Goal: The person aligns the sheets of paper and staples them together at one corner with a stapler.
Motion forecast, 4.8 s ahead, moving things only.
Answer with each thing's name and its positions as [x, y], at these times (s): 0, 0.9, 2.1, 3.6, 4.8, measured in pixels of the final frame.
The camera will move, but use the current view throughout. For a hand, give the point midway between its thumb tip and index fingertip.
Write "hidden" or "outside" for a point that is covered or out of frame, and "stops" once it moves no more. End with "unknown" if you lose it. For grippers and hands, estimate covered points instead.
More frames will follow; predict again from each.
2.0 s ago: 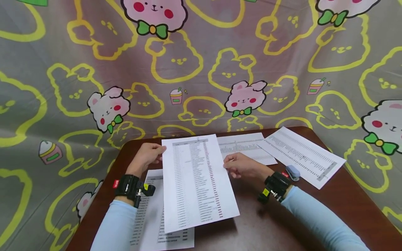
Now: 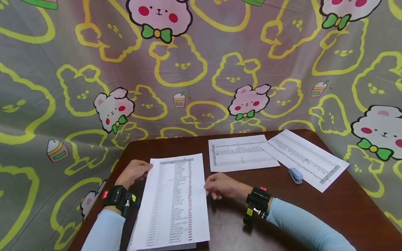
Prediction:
printed paper sheet: [175, 198] [169, 204] stops
left hand: [146, 166] [144, 173] [145, 173] [143, 174] [142, 176]
right hand: [196, 185] [191, 193] stops

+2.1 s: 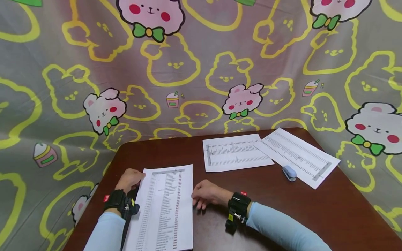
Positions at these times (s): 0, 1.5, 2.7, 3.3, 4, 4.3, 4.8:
left hand: [139, 175] [137, 177] [136, 178] [144, 160] [156, 151] [159, 148] [166, 145]
right hand: [184, 194] [184, 195] [184, 196] [182, 188] [191, 170] [196, 164] [202, 157]

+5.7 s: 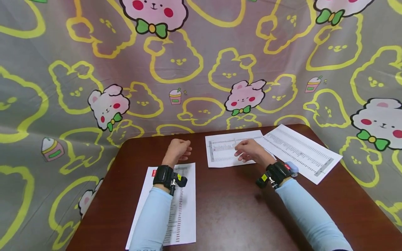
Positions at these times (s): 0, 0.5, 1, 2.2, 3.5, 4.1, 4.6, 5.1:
left hand: [182, 141] [187, 144] [192, 148] [194, 153] [198, 160] stops
right hand: [225, 148] [233, 147] [242, 147] [263, 153] [262, 155] stops

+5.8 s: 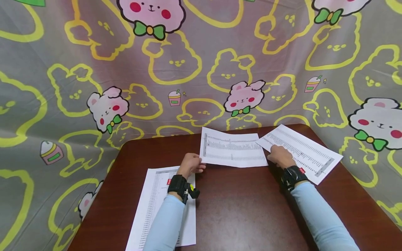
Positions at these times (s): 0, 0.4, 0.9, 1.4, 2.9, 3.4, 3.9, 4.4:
printed paper sheet: [232, 149] [227, 147] [226, 137] [231, 136] [225, 131] [220, 140] [219, 149] [209, 156]
left hand: [192, 157] [187, 153] [185, 142] [189, 137] [185, 134] [179, 131] [178, 135] [171, 141]
right hand: [259, 156] [253, 152] [245, 137] [236, 118] [236, 117] [233, 127] [231, 136] [224, 145]

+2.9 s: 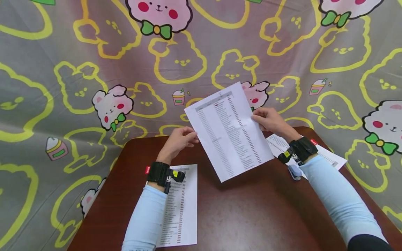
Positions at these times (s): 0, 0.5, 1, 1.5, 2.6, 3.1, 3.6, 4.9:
printed paper sheet: [229, 132] [224, 140] [223, 149] [212, 156] [192, 176] [184, 182] [178, 187] [168, 201]
left hand: [189, 133] [183, 130] [181, 134] [175, 140] [160, 159] [154, 163] [150, 168] [140, 183]
right hand: [240, 118] [237, 128] [235, 137] [228, 146] [212, 166] [204, 171] [199, 175] [190, 188]

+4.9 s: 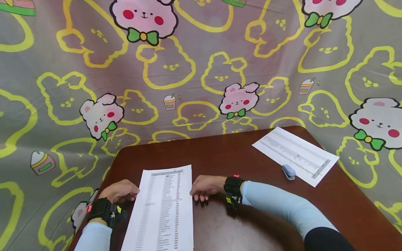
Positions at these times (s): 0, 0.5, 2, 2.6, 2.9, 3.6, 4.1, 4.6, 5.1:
left hand: [133, 191] [133, 192] [131, 181] [147, 163] [158, 158] [185, 153] [201, 155] [215, 158] [223, 158]
right hand: [184, 194] [182, 196] [186, 191] [193, 175] [198, 168] [215, 159] [231, 151] [252, 145] [273, 143]

